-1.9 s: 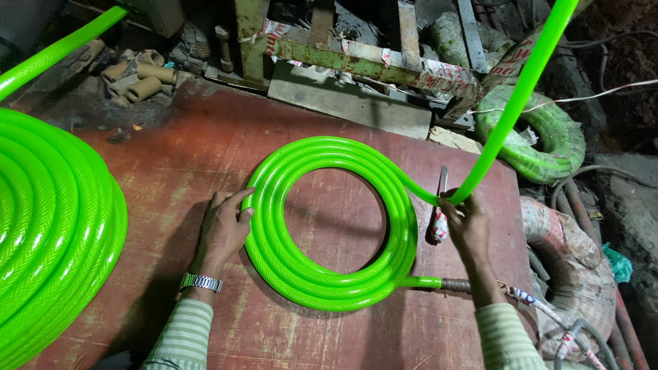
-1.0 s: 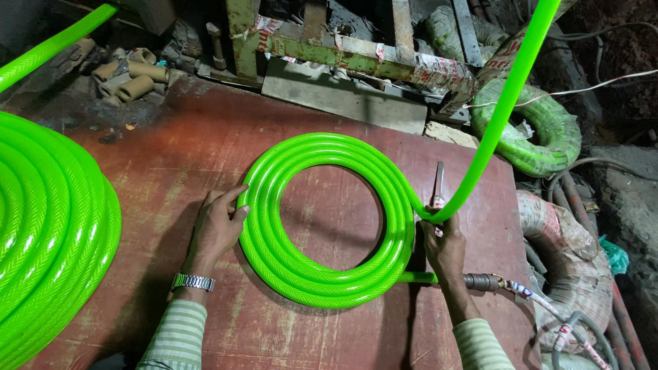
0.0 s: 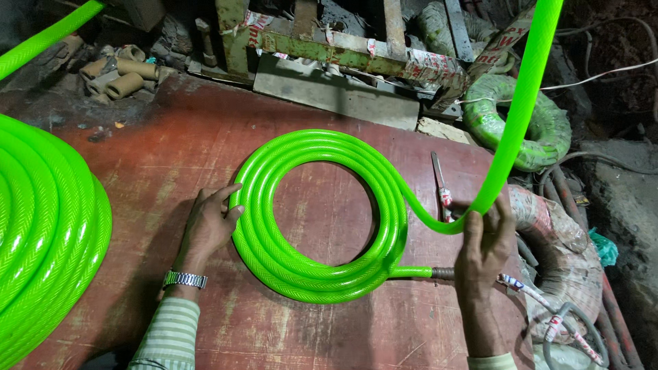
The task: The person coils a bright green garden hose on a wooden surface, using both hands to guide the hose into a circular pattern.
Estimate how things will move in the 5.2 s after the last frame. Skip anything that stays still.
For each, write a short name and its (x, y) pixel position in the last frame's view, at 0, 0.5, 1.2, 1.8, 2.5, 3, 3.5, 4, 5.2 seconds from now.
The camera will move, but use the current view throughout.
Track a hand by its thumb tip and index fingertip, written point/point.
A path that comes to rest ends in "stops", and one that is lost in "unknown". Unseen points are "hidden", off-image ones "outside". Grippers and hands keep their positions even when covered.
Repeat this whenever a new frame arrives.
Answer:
left hand: (241, 210)/(240, 185) (235, 206)/(237, 184) (238, 205)/(236, 184) (312, 212)/(317, 182) (335, 234)/(337, 228) (321, 223)/(327, 221) (319, 221)/(329, 205) (319, 213)/(320, 222) (270, 213)/(278, 216)
right hand: (476, 212)/(490, 188) (415, 231)/(418, 221) (381, 252)/(392, 238) (361, 263)/(371, 247) (376, 252)/(369, 249) (399, 248)/(420, 231) (409, 252)/(422, 240) (424, 235)/(438, 223) (398, 264)/(417, 251)

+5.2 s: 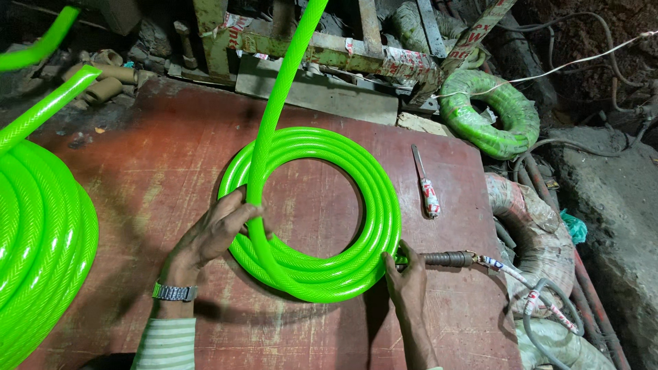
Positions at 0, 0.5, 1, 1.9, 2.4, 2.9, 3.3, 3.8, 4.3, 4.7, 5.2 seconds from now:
bright green garden hose: (311, 144) (308, 143) (308, 144) (306, 144) (303, 144) stops
left hand: (260, 208)/(268, 211) (252, 203)/(258, 186) (236, 180)/(245, 205) (216, 199)/(220, 192) (209, 206)/(204, 197) (214, 205)/(207, 183) (211, 206)/(203, 177) (213, 202)/(212, 178) (215, 205)/(214, 178) (208, 209)/(208, 178) (210, 209)/(215, 181)
right hand: (386, 254)/(403, 241) (387, 255)/(403, 241) (379, 263)/(399, 246) (374, 268)/(395, 252) (326, 273)/(328, 260) (289, 305)/(293, 296) (287, 307)/(288, 293) (317, 128)/(322, 107) (352, 18)/(359, 6) (400, 9)/outside (392, 45)/(403, 25)

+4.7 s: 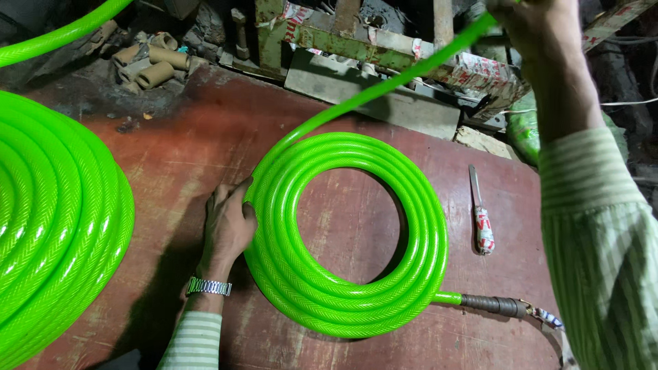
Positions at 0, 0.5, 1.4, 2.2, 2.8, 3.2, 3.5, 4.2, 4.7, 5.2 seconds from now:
bright green garden hose: (347, 150) (349, 152) (350, 151) (354, 154) (358, 154) (354, 152) (348, 152) (355, 156) (358, 159) (356, 161)
left hand: (245, 208)/(249, 176) (247, 208)/(256, 180) (246, 209)/(256, 182) (247, 229)/(248, 209) (249, 228)/(250, 209) (248, 232)/(248, 212) (249, 234)/(248, 212) (250, 235)/(253, 215) (253, 233)/(251, 212) (254, 231)/(252, 210)
right hand: (495, 8)/outside (477, 52)/(495, 29) (481, 115)/(501, 97) (451, 142)/(464, 130) (449, 166)/(459, 157) (464, 179)/(456, 174) (463, 202)/(454, 188) (462, 217)/(455, 194) (508, 200)/(500, 202) (494, 218)/(493, 208)

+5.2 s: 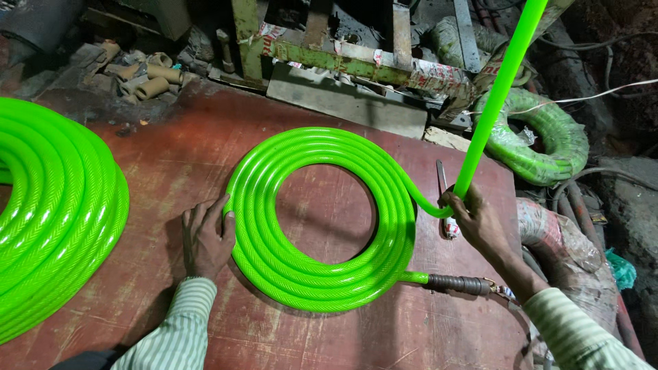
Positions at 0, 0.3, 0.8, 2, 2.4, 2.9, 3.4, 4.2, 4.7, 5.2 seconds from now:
bright green garden hose: (322, 147) (321, 146) (319, 143) (325, 141) (325, 139) (338, 138) (337, 141) (335, 140) stops
left hand: (231, 214)/(230, 195) (230, 213)/(230, 194) (227, 213)/(229, 194) (228, 211)/(228, 192) (224, 209)/(224, 190) (382, 115)/(387, 110) (343, 161)/(350, 153) (304, 210)/(317, 198) (297, 221)/(307, 207) (288, 233)/(291, 209)
right hand: (449, 194)/(450, 187) (436, 212)/(438, 206) (426, 225)/(430, 221) (400, 253)/(408, 235) (400, 259)/(405, 236) (397, 259)/(402, 236) (408, 261)/(407, 232) (403, 245)/(422, 232) (403, 248)/(420, 231) (402, 255)/(420, 239)

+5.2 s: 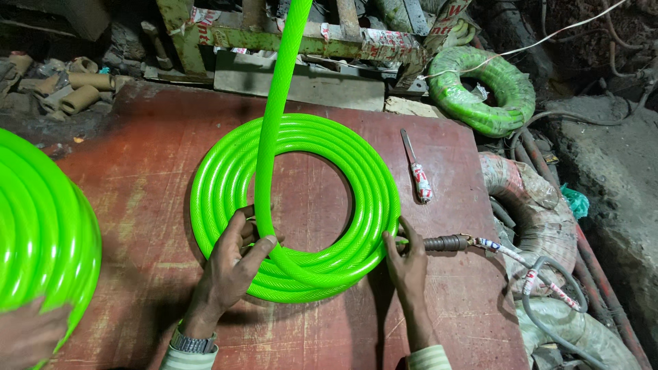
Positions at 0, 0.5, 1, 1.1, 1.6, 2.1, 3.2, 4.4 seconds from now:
left hand: (273, 238)/(270, 213) (266, 254)/(273, 249) (246, 230)/(240, 208) (243, 225)/(220, 187) (225, 226)/(216, 217) (219, 235)/(203, 236) (198, 212)/(196, 208) (200, 204)/(201, 174)
right hand: (387, 234)/(401, 215) (392, 250)/(399, 230) (389, 248)/(400, 229) (390, 249)/(399, 230) (386, 246)/(400, 228) (385, 246)/(401, 228) (387, 248)/(399, 228) (376, 156)/(382, 141)

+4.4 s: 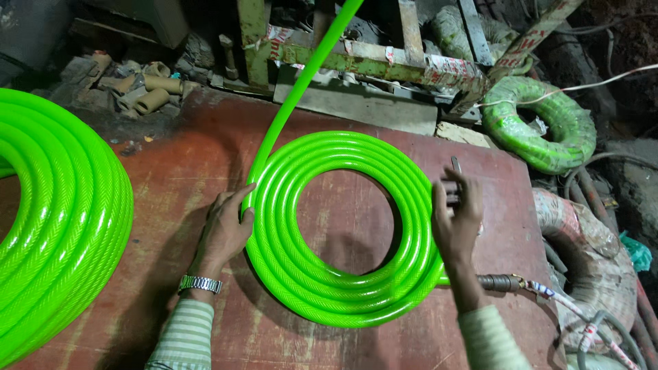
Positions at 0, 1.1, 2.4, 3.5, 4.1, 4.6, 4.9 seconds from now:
right hand: (436, 185)/(444, 171) outside (470, 75)/(484, 65) (449, 127)/(464, 116) (432, 146)/(444, 136) (429, 160)/(440, 151) (429, 169)/(440, 159)

